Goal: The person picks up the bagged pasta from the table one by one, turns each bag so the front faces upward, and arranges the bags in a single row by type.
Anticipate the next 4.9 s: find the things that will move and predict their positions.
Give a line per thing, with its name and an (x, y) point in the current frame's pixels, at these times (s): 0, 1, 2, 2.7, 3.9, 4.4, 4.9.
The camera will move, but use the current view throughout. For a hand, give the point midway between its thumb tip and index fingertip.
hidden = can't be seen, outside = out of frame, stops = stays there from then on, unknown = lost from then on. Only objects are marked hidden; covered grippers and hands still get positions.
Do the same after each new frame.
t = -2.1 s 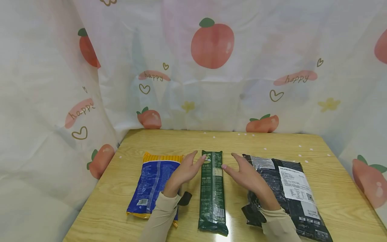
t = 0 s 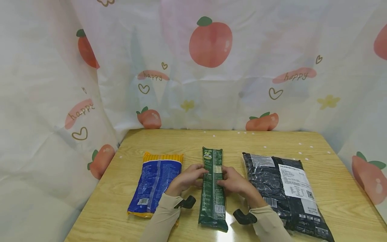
green spaghetti packet: (213, 188) (211, 184) (209, 181) (211, 180) (215, 180) (216, 179) (215, 176)
right hand: (222, 177) (221, 175) (219, 170) (219, 167) (223, 167) (224, 167) (227, 165)

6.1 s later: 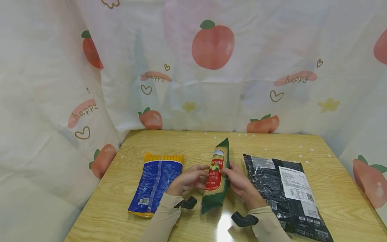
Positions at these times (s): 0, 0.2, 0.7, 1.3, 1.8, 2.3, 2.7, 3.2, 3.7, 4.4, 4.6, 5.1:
green spaghetti packet: (216, 175) (216, 175) (216, 176) (215, 177) (214, 177) (213, 178) (215, 178) (214, 178) (214, 174) (214, 171) (214, 169) (214, 166)
left hand: (217, 170) (217, 170) (217, 170) (216, 169) (213, 167) (212, 166) (217, 169) (216, 168) (216, 167) (217, 164) (217, 162) (217, 159)
right hand: (227, 165) (226, 165) (225, 164) (225, 164) (225, 165) (224, 166) (224, 166) (225, 165) (227, 162) (227, 159) (227, 158) (228, 155)

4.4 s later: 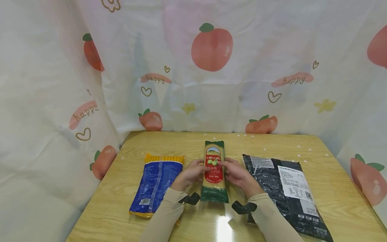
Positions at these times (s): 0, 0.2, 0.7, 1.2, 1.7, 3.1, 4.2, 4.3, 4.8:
left hand: (217, 164) (217, 163) (217, 159) (218, 158) (217, 159) (217, 155) (196, 155) (192, 156) (172, 164)
right hand: (227, 159) (226, 158) (228, 155) (229, 153) (228, 153) (229, 151) (214, 156) (212, 157) (201, 168)

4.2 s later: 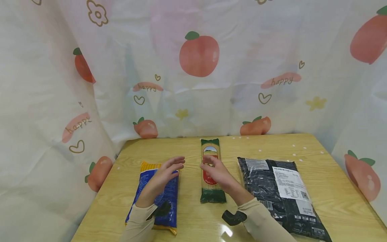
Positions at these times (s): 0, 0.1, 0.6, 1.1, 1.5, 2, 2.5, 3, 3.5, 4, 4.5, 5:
left hand: (190, 160) (186, 162) (167, 171) (148, 176) (144, 183) (142, 187) (141, 189) (149, 192) stops
right hand: (208, 160) (206, 162) (196, 173) (189, 181) (188, 185) (185, 188) (185, 189) (184, 188) (184, 189) stops

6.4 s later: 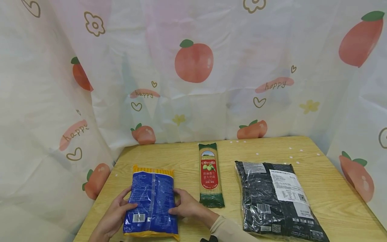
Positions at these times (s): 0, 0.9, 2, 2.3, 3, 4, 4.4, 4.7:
blue and yellow pasta bag: (151, 202) (152, 200) (157, 198) (158, 197) (160, 197) (161, 196) (160, 194) (159, 192)
left hand: (144, 192) (148, 186) (151, 185) (152, 185) (154, 183) (157, 192) (160, 192) (163, 193)
right hand: (178, 199) (172, 193) (160, 182) (159, 182) (164, 183) (169, 182) (170, 181) (172, 179)

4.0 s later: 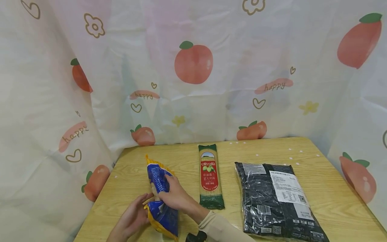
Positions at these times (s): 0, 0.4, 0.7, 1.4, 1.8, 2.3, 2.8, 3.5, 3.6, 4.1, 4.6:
right hand: (169, 183) (170, 182) (172, 181) (174, 181) (176, 182) (176, 184) (177, 184) (175, 192) (175, 191) (177, 189) (178, 187)

